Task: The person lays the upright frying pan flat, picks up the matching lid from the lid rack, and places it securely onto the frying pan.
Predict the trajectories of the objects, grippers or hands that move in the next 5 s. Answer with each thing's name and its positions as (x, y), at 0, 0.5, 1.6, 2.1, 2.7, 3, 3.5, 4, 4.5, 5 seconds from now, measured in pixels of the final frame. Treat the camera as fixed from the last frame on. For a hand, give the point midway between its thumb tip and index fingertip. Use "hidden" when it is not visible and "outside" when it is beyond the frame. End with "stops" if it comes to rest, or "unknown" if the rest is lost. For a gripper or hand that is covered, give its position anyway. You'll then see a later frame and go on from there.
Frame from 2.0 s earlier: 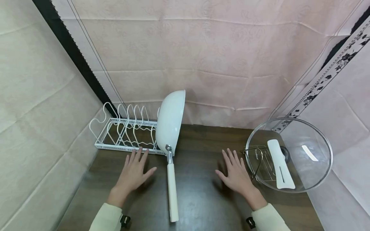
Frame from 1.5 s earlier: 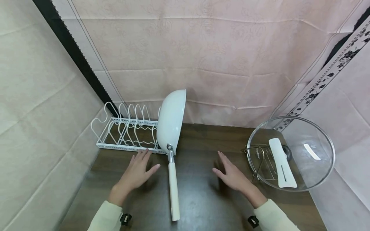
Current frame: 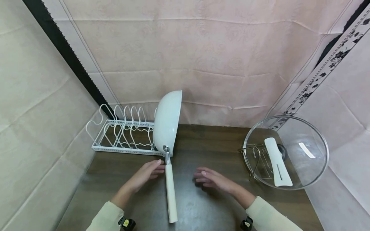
left hand: (161, 161) (163, 161) (173, 162) (174, 162) (175, 163) (176, 164) (177, 163) (176, 164) stops
right hand: (198, 170) (195, 173) (179, 182) (172, 188) (165, 193) stops

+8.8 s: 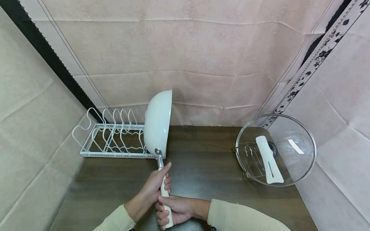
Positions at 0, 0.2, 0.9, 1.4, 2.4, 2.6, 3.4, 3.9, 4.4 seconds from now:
white frying pan with dark interior: (158, 129) (158, 127) (155, 124) (154, 123) (152, 115) (152, 113) (158, 101) (165, 98) (172, 96)
left hand: (168, 169) (167, 169) (165, 168) (166, 167) (166, 164) (166, 164) (169, 159) (175, 160) (182, 162)
right hand: (160, 203) (160, 202) (158, 203) (159, 203) (162, 202) (162, 202) (161, 197) (167, 197) (172, 199)

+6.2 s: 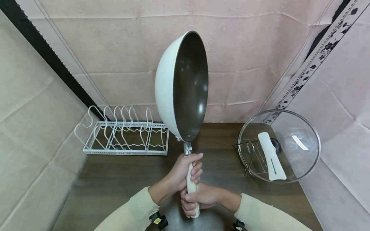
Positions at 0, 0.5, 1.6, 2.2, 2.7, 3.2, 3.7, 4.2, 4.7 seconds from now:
white frying pan with dark interior: (182, 92) (185, 93) (187, 94) (189, 97) (194, 101) (193, 105) (194, 109) (194, 115) (194, 117)

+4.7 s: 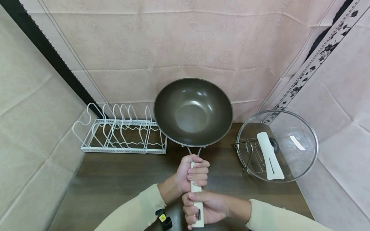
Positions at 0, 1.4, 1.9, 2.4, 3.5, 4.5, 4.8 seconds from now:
right hand: (189, 199) (186, 194) (202, 195) (214, 190) (235, 142) (243, 103) (238, 104)

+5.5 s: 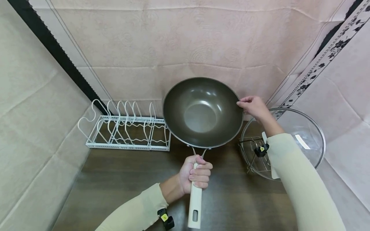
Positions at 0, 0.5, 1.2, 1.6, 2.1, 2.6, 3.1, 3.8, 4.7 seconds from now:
white frying pan with dark interior: (203, 117) (204, 119) (206, 120) (207, 124) (207, 128) (206, 129) (206, 132) (205, 138) (204, 142)
left hand: (200, 165) (199, 168) (194, 169) (192, 172) (189, 175) (184, 173) (178, 171) (170, 169) (163, 164)
right hand: (237, 102) (237, 109) (240, 113) (241, 118) (241, 125) (240, 129) (238, 135) (235, 149) (230, 158)

